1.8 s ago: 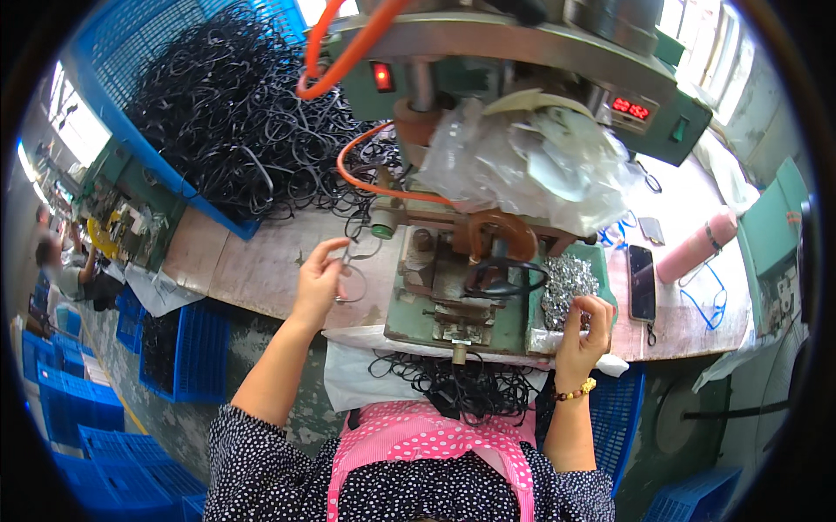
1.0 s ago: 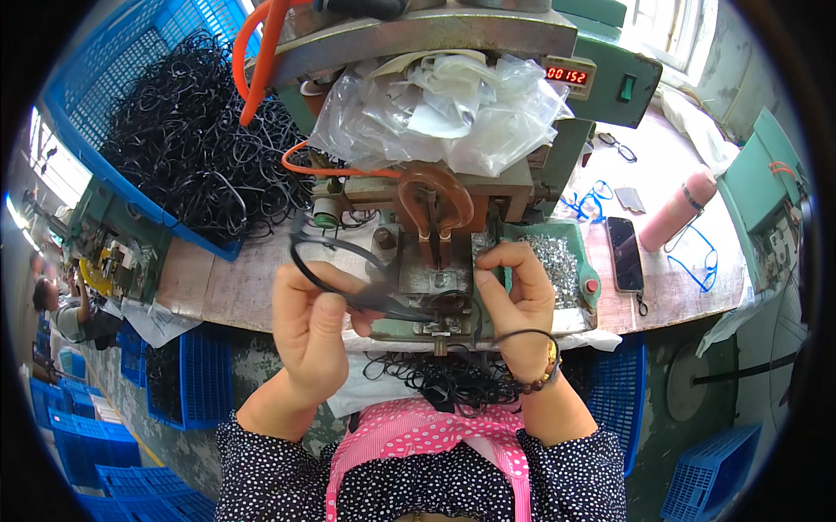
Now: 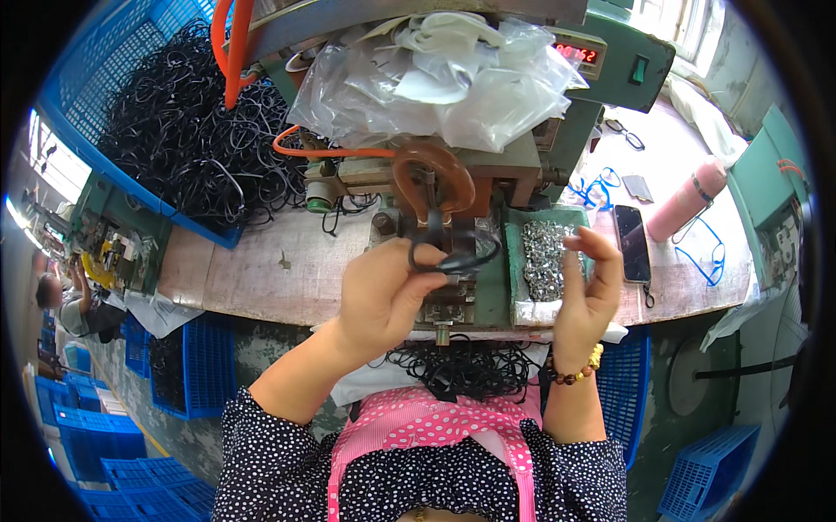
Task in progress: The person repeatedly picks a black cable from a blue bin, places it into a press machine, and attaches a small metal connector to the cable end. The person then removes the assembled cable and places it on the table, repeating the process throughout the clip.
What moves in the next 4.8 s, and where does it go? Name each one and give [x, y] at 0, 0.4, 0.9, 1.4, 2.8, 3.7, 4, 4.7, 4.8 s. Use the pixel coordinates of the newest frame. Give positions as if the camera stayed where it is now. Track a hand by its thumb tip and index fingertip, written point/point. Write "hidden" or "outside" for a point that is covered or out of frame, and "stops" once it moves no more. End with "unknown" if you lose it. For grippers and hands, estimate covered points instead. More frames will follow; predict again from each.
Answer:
black eyeglass frame: [452, 249] [459, 256] [489, 249] [489, 249] hidden hidden hidden hidden hidden
black eyeglass frame: hidden hidden [229, 182] [213, 164] [302, 236] [445, 239] [450, 250] [488, 250] [488, 250]
left hand: [434, 278]/[436, 261] [442, 282]/[439, 263] [254, 202]/[250, 196] [226, 201]/[226, 207] [301, 258]/[310, 232] [424, 269]/[430, 254] [433, 284]/[436, 262] [375, 268]/[371, 246] [351, 244]/[349, 223]
right hand: [568, 258]/[579, 235] [535, 283]/[540, 273] [554, 271]/[556, 269] [557, 274]/[553, 266] [457, 266]/[468, 227] [522, 265]/[532, 228] [585, 265]/[592, 247] [552, 266]/[554, 263] [551, 267]/[552, 263]

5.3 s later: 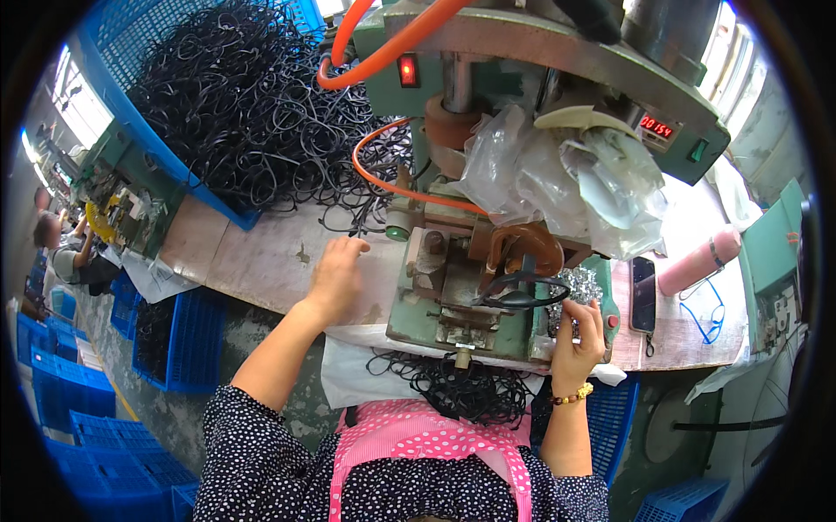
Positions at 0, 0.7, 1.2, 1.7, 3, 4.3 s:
black eyeglass frame: hidden [373, 205] [369, 174] [334, 231] [516, 286] [538, 284]
small metal hinge: hidden [574, 342] [575, 342] [493, 289] hidden hidden
left hand: [354, 267]/[363, 250] [363, 223]/[371, 209] [369, 212]/[374, 206] [343, 253]/[348, 230] [497, 316]/[498, 291] [349, 304]/[345, 296]
right hand: [568, 315]/[566, 302] [564, 319]/[562, 310] [569, 317]/[565, 304] [493, 294]/[516, 261] [556, 316]/[562, 313] [574, 314]/[570, 307]

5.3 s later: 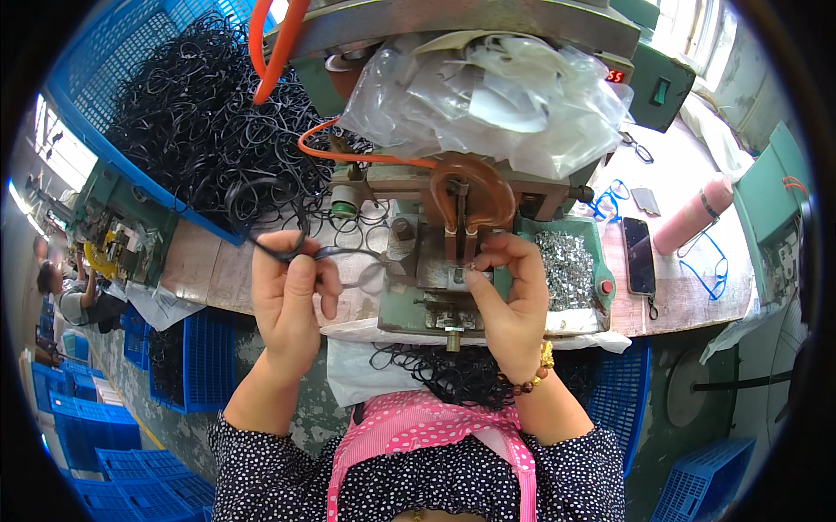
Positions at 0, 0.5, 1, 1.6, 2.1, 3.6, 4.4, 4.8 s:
black eyeglass frame: [307, 238] [335, 197] [334, 199] [440, 254] [467, 269] [514, 255] hidden hidden
black eyeglass frame: hidden hidden hidden hidden hidden [324, 282] [336, 204] [340, 206]
left hand: [309, 259]/[311, 243] [328, 215]/[338, 197] [328, 219]/[340, 201] [422, 289]/[434, 269] [450, 294]/[458, 273] [331, 286]/[331, 285] [317, 222]/[333, 204] [323, 219]/[339, 203]
right hand: [472, 277]/[489, 241] [460, 273]/[483, 229] [458, 269]/[479, 229] [487, 267]/[500, 232] [591, 275]/[597, 261] [564, 282]/[563, 278] [464, 276]/[487, 233] [459, 273]/[484, 227]

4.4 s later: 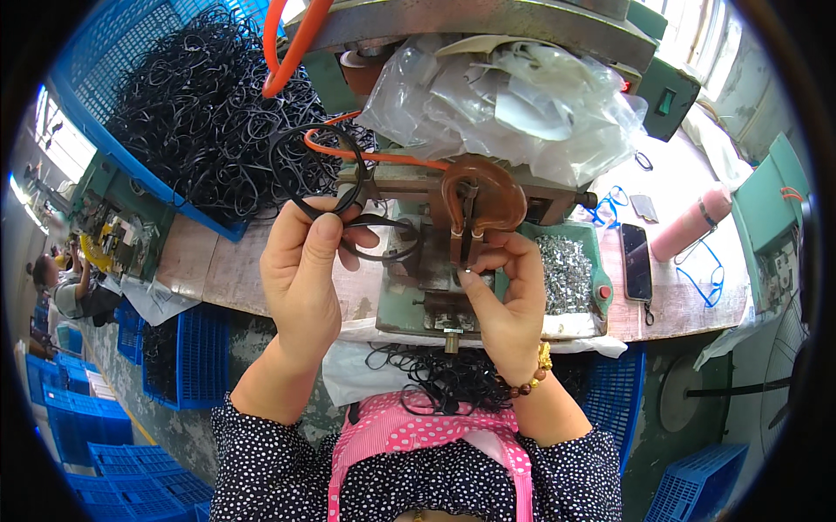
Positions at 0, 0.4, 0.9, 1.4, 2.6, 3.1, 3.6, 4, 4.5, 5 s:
black eyeglass frame: [342, 202] [346, 204] [470, 255] [475, 272] [430, 253] [430, 253] hidden hidden hidden hidden
white woven sack: [368, 373] [368, 373] [368, 373] [368, 373] [368, 373] [374, 361] [370, 362] [370, 368] [361, 406] [367, 370]
left hand: [321, 220]/[337, 202] [327, 217]/[344, 202] [438, 281]/[450, 265] [449, 296]/[453, 276] [388, 305]/[386, 279] [363, 394]/[361, 383] [380, 415]/[376, 411] [392, 421]/[389, 416] [409, 458]/[393, 457] [398, 414]/[386, 413]
right hand: [465, 278]/[490, 236] [460, 275]/[487, 229] [511, 268]/[525, 233] [589, 291]/[593, 277] [615, 258]/[651, 248] [540, 278]/[550, 256] [546, 275]/[550, 269] [556, 285]/[552, 277] [556, 262]/[552, 255] [563, 261]/[557, 256]

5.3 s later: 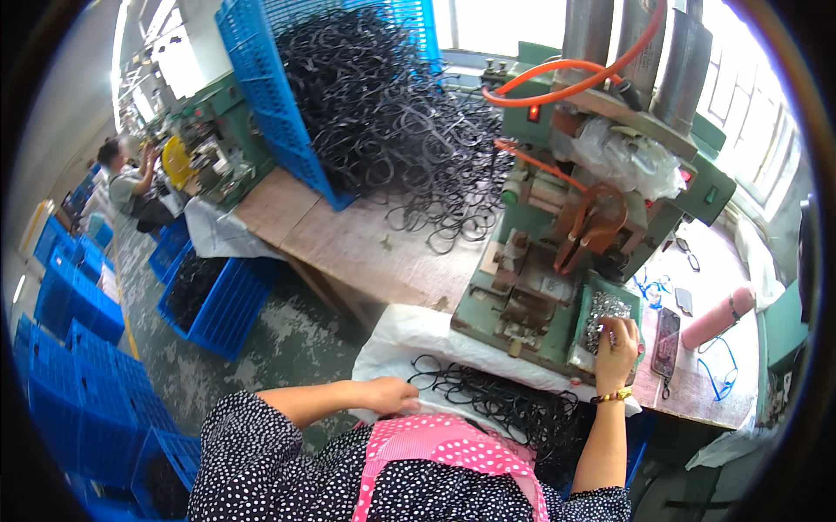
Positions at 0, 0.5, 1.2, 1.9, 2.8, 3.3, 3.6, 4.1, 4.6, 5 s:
black eyeglass frame: hidden hidden [427, 247] [521, 181] [564, 264] [571, 287] [581, 287] [587, 271] stops
black eyeglass frame: hidden hidden hidden hidden hidden hidden hidden hidden [451, 282] [412, 298]
small metal hinge: hidden hidden [610, 327] [545, 285] hidden hidden hidden hidden hidden hidden
left hand: [418, 409]/[410, 404] [438, 202]/[442, 189] [421, 245]/[419, 244] [494, 196]/[502, 189] [534, 291]/[548, 277] [542, 309]/[549, 286] [554, 308]/[557, 285] [464, 247]/[466, 234] [437, 309]/[433, 298] [432, 283]/[423, 281]
right hand: [607, 331]/[605, 324] [613, 337]/[610, 329] [615, 336]/[612, 327] [544, 291]/[577, 263] [601, 304]/[618, 282] [635, 339]/[644, 330] [598, 343]/[604, 338] [597, 334]/[600, 332] [612, 335]/[614, 328] [603, 345]/[609, 337]

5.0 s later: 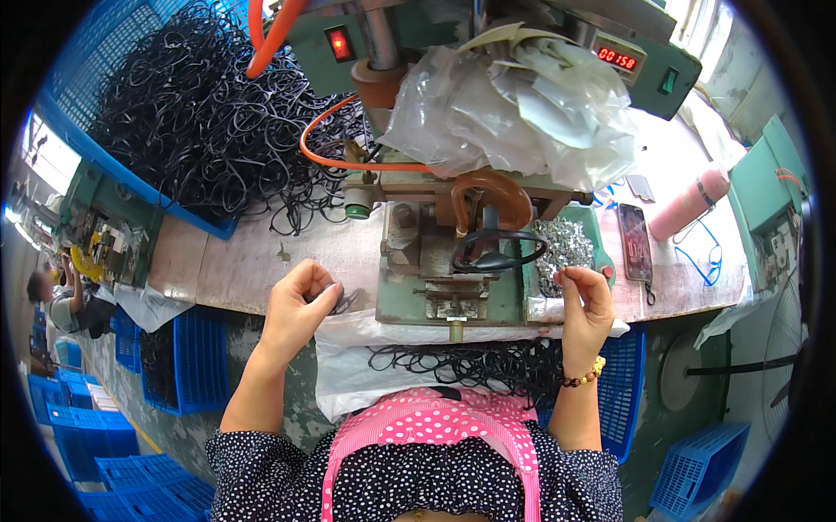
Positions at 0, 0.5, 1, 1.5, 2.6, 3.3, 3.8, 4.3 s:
black eyeglass frame: [334, 299] [323, 270] [321, 190] [329, 183] [457, 238] [515, 242] [537, 243] [537, 243]
black eyeglass frame: hidden hidden hidden hidden hidden hidden [239, 186] [227, 209]
small metal hinge: [559, 274] [540, 262] [459, 252] [459, 253] hidden hidden hidden hidden
left hand: [338, 289]/[327, 292] [322, 252]/[334, 255] [323, 208]/[333, 188] [324, 202]/[343, 186] [452, 275]/[451, 253] [459, 279]/[456, 260] [246, 205]/[230, 175] [240, 229]/[225, 213]
right hand: [562, 282]/[566, 272] [541, 274]/[545, 264] [460, 258]/[488, 211] [461, 259]/[487, 214] [629, 278]/[643, 262] [562, 263]/[565, 259] [574, 262]/[575, 254] [575, 264]/[572, 257]

